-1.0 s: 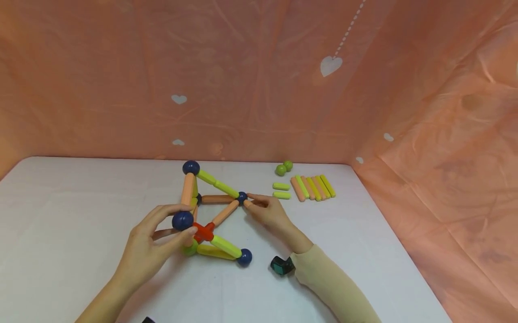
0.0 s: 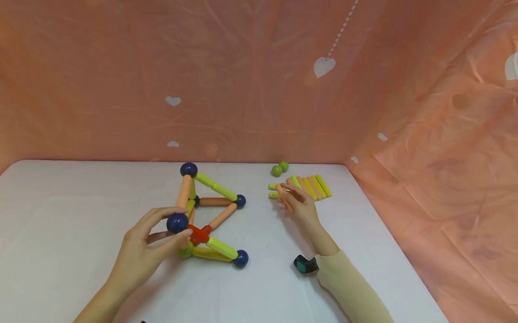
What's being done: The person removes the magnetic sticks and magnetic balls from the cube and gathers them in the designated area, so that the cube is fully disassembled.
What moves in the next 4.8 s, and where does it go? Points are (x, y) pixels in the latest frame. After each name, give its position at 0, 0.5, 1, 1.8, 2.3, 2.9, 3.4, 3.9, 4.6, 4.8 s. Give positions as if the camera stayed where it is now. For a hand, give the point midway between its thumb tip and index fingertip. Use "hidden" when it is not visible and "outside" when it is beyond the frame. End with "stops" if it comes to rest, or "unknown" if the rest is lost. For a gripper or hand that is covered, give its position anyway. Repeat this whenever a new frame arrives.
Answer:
long peach magnetic stick: (285, 196) (315, 183) (331, 180) (325, 182) stops
dark blue magnetic ball: (240, 258) (240, 258) (240, 258) (240, 258) (240, 258) (240, 258) (240, 258) (241, 241) (247, 242) (257, 239)
right hand: (278, 189) (313, 179) (330, 178) (322, 180) (285, 195) (237, 242) (232, 258) (229, 247) (230, 245) (234, 244)

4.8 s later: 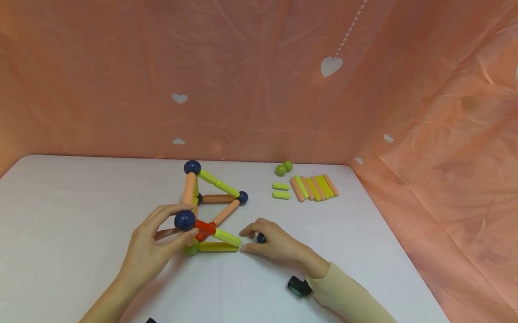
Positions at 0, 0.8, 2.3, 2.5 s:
dark blue magnetic ball: (261, 238) (265, 186) (257, 165) (257, 164)
right hand: (238, 242) (257, 184) (254, 166) (251, 177)

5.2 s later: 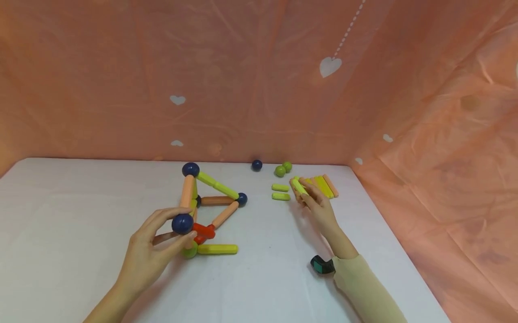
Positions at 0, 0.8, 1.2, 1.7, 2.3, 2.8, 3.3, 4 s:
long lime magnetic stick: (302, 190) (335, 178) (336, 184) stops
short red magnetic stick: (204, 231) (204, 231) (204, 231) (204, 231) (204, 231) (205, 230) (205, 228) (216, 221)
right hand: (297, 187) (334, 178) (335, 184) (320, 181) (247, 205) (206, 225) (200, 226) (207, 223)

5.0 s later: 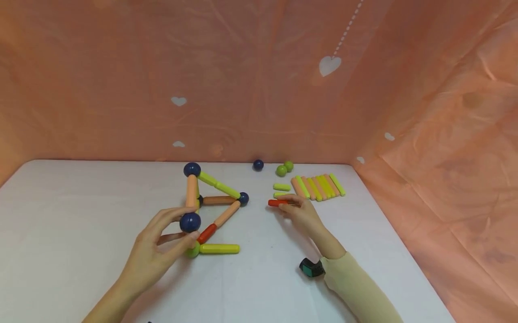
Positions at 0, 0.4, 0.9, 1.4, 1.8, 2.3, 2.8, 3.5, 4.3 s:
long yellow magnetic stick: (219, 249) (219, 249) (219, 249) (219, 249) (219, 247) (220, 244) (234, 241) (286, 210) (313, 214)
right hand: (275, 203) (284, 202) (285, 202) (236, 227) (218, 250) (218, 245) (231, 240) (283, 210) (312, 216)

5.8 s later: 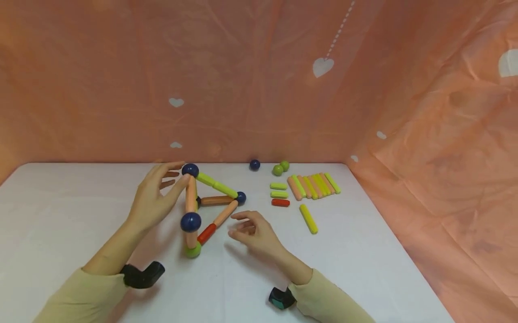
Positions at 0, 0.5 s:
right hand: (228, 225) (192, 246)

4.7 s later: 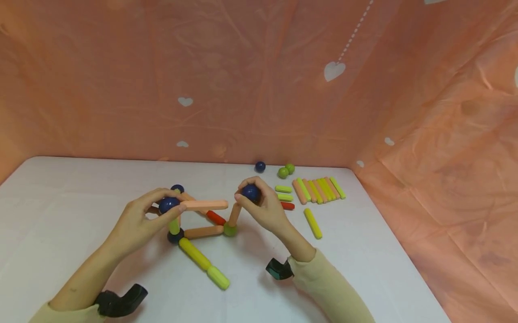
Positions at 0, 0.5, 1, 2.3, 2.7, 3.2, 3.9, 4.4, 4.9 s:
dark blue magnetic ball: (251, 194) (252, 179) (251, 181) (250, 177) stops
long peach magnetic stick: (235, 215) (235, 215) (235, 215) (235, 215) (235, 215) (238, 207) (276, 202) (316, 210) (322, 220)
right hand: (235, 193) (245, 175) (246, 180) (238, 212) (228, 223) (227, 220) (268, 210) (310, 216) (320, 230)

